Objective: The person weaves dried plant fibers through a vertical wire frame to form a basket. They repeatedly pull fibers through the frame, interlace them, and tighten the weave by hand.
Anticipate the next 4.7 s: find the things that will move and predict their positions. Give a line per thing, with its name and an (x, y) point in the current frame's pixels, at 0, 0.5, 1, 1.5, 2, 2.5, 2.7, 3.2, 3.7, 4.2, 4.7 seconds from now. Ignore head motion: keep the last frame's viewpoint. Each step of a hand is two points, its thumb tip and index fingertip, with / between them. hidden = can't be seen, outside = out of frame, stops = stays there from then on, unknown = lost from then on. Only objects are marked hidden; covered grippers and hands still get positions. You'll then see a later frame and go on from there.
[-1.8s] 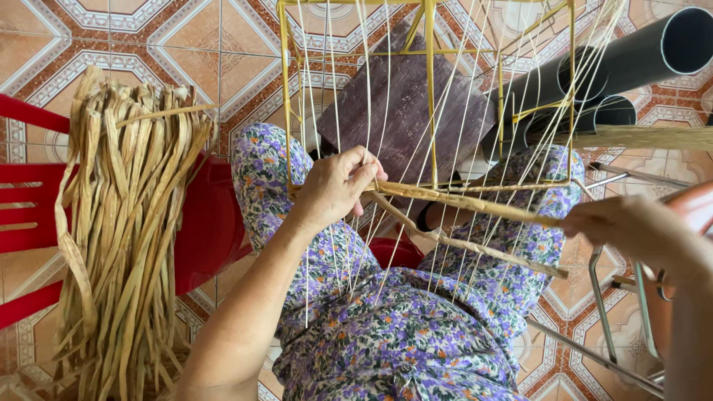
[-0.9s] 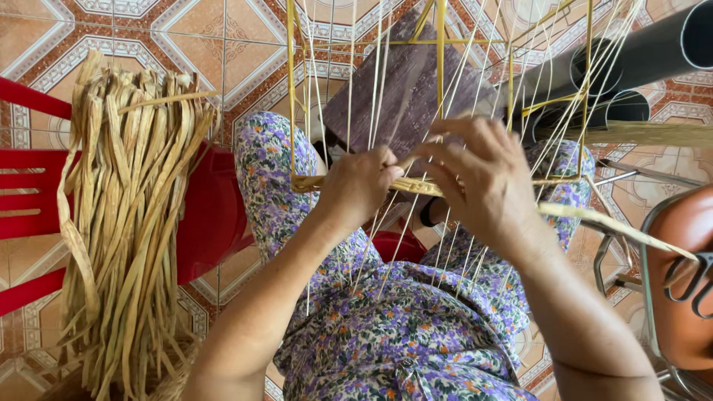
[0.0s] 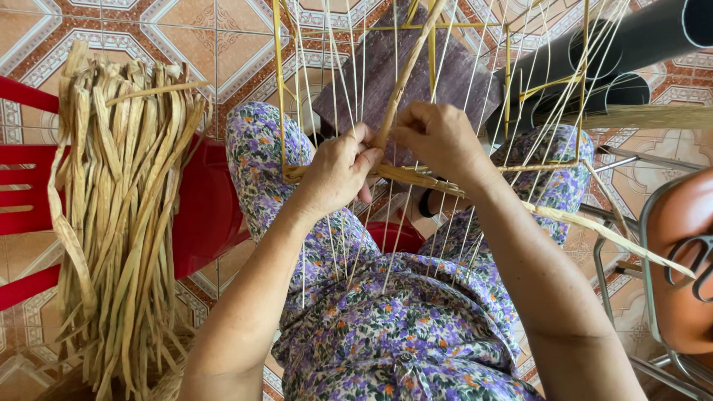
long pale dried fiber strand: (551, 214) (542, 208) (544, 207) (545, 215) (529, 210) (560, 221) (578, 148) (479, 51) (572, 147) (488, 183) (446, 186)
short brownish dried fiber strand: (407, 67) (400, 67) (402, 54) (432, 105) (436, 171) (478, 163) (444, 187) (439, 195) (471, 192) (479, 211) (434, 202)
left hand: (378, 150)/(378, 149) (377, 149)/(378, 148) (376, 148)/(375, 146) (385, 148)/(384, 148) (392, 148)/(398, 154) (396, 156)/(396, 141) (409, 168)/(407, 162) (395, 159)/(394, 146) (415, 163)/(421, 157) (397, 142)/(394, 136) (425, 163)/(427, 153)
right hand: (393, 133)/(401, 131) (390, 152)/(401, 148) (388, 150)/(402, 142) (407, 141)/(412, 139) (440, 168)/(455, 164) (441, 198)/(448, 188) (453, 166)/(456, 158) (442, 118)/(436, 123) (442, 143)/(444, 130) (487, 183)/(489, 179) (447, 208)/(461, 195)

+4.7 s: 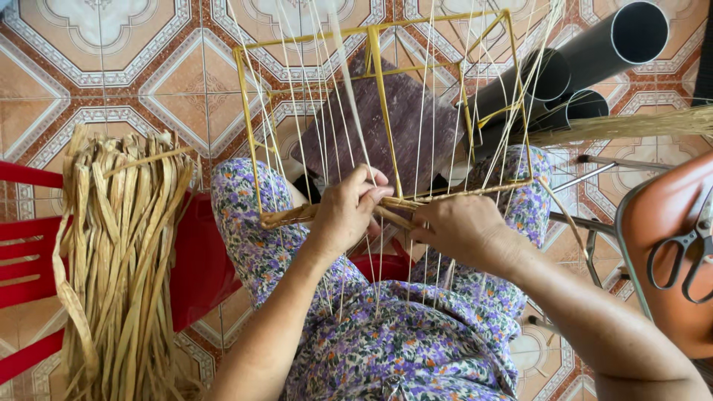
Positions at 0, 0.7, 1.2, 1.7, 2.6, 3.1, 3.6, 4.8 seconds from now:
yellow wire basket frame with white strings: (383, 117) (378, 114) (375, 114) stops
long pale dried fiber strand: (410, 206) (422, 207) (498, 238) (442, 230) (511, 88) (561, 186) (540, 203) (567, 213)
short brownish dried fiber strand: (401, 222) (416, 131) (429, 158) (454, 194) (436, 215) (458, 210) (428, 210) (452, 184)
left hand: (386, 188)/(387, 177) (379, 180)/(380, 185) (386, 189)/(390, 189) (388, 206)/(396, 185) (395, 182)/(396, 181) (408, 181)/(418, 177) (400, 176)/(404, 179) (405, 164)/(410, 160)
right hand: (414, 226)/(427, 212) (413, 164)/(406, 153) (420, 175)/(450, 126) (453, 235)/(454, 212) (491, 141)/(480, 149) (461, 179)/(464, 156) (458, 235)/(449, 218) (466, 190)/(482, 186)

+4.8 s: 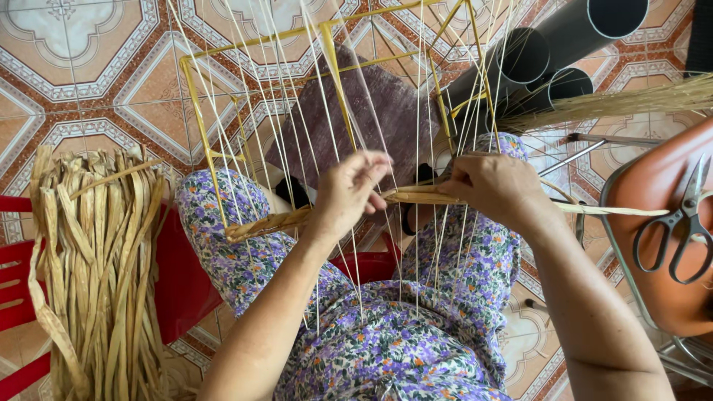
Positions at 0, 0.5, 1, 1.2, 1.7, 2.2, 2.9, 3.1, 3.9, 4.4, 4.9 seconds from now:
yellow wire basket frame with white strings: (343, 115) (341, 118) (344, 117) (345, 119) (342, 115) (340, 117) (344, 116) (344, 118) (340, 117) (351, 115) (364, 114)
long pale dried fiber strand: (551, 206) (546, 173) (553, 145) (518, 94) (479, 174) (487, 189) (562, 233) (436, 193) (486, 262) stops
short brownish dried fiber strand: (432, 184) (440, 218) (441, 216) (442, 212) (442, 208) (440, 208) (423, 158) (437, 150) (437, 184) stops
left hand: (380, 168)/(386, 163) (407, 187)/(406, 178) (404, 189)/(404, 182) (403, 181)/(404, 181) (414, 179)/(419, 178) (390, 171)/(391, 159) (415, 179)/(417, 179) (415, 179)/(419, 178) (338, 183)/(346, 170) (93, 261)/(85, 260) (91, 256)/(84, 258)
right hand: (446, 190)/(463, 183) (463, 188)/(464, 178) (436, 143)/(437, 140) (509, 124)/(502, 125) (476, 182)/(473, 156) (499, 201)/(500, 176) (434, 175)/(433, 165) (430, 178)/(428, 172) (491, 168)/(490, 160) (486, 159)/(487, 132) (493, 169)/(495, 143)

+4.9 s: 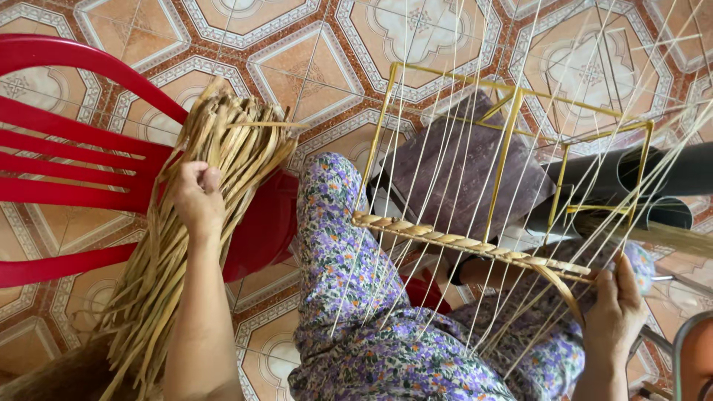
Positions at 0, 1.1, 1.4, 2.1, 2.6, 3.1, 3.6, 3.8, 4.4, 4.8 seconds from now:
long golden dried fiber strand: (167, 189) (179, 182) (166, 95) (221, 225) (506, 354) (454, 326) (488, 369) (474, 364) (521, 317) (536, 320)
left hand: (213, 169)/(206, 168) outside outside outside outside (472, 250)/(485, 260) (504, 290)/(523, 288) (503, 304)/(517, 308) (507, 319)/(519, 326) (522, 351)/(517, 354)
right hand: (606, 273)/(616, 251) (608, 262)/(629, 241) (551, 247)/(559, 225) (475, 232)/(450, 199) (512, 206)/(481, 180) (493, 358)/(480, 317) (538, 327)/(520, 314) (537, 294)/(527, 287) (570, 309)/(567, 262) (599, 305)/(589, 295)

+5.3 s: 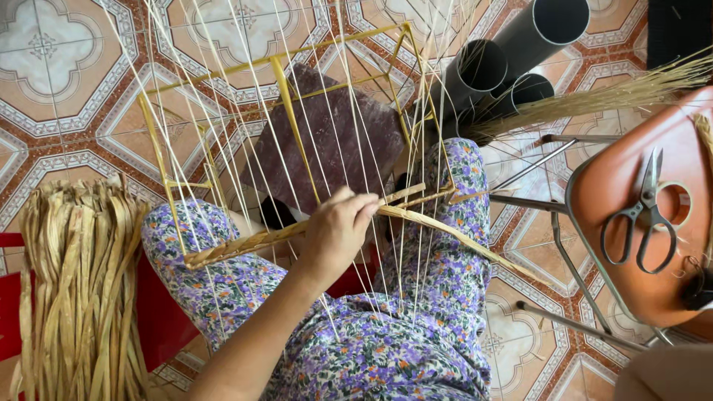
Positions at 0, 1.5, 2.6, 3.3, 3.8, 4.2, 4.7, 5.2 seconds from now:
long pale dried fiber strand: (462, 237) (408, 213) (443, 204) (452, 209) (452, 213) (457, 216) (451, 213) (457, 216)
long golden dried fiber strand: hidden (528, 181) (517, 189) (516, 186) (500, 191) (516, 189) (472, 134) (499, 129)
left hand: (377, 206)/(375, 198) (388, 199)/(381, 191) (392, 201)/(391, 198) (390, 190)/(391, 190) (394, 191)/(394, 189) (392, 194)/(393, 193) (394, 191)/(396, 197) (407, 187)/(409, 185)
right hand: (641, 170)/(644, 155) (408, 210)/(417, 200) (450, 147)/(447, 148) (628, 134)/(624, 150) (485, 187)/(470, 168) (444, 165)/(451, 162) (493, 171)/(483, 178) (432, 179)/(430, 163)

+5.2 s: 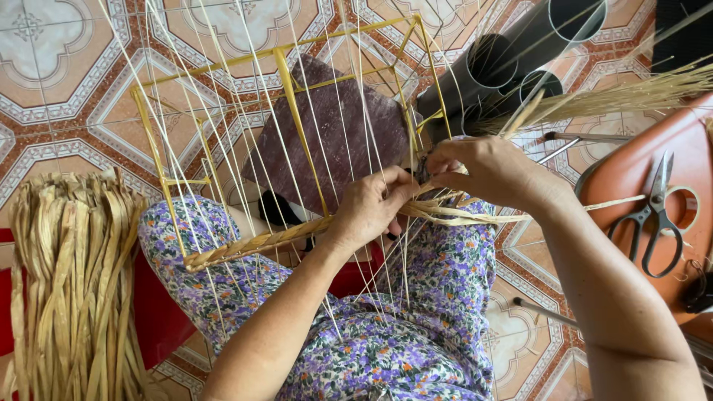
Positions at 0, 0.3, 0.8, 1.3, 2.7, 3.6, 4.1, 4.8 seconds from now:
long pale dried fiber strand: (462, 221) (455, 221) (438, 215) (451, 220) (496, 202) (485, 215) (462, 215) (447, 208)
long golden dried fiber strand: (507, 131) (455, 177) (464, 75) (514, 210) (512, 139) (508, 151) (497, 129) (521, 100)
left hand: (411, 190)/(413, 187) (412, 192)/(415, 185) (408, 187)/(408, 189) (395, 181)/(394, 171) (416, 190)/(412, 191) (417, 189)/(418, 189) (417, 190)/(413, 194) (427, 178)/(435, 182)
right hand: (437, 182)/(434, 165) (444, 182)/(450, 166) (419, 162)/(410, 160) (459, 207)/(477, 191) (549, 159)/(563, 136) (532, 143)/(518, 148) (542, 158)/(524, 168) (441, 199)/(452, 182)

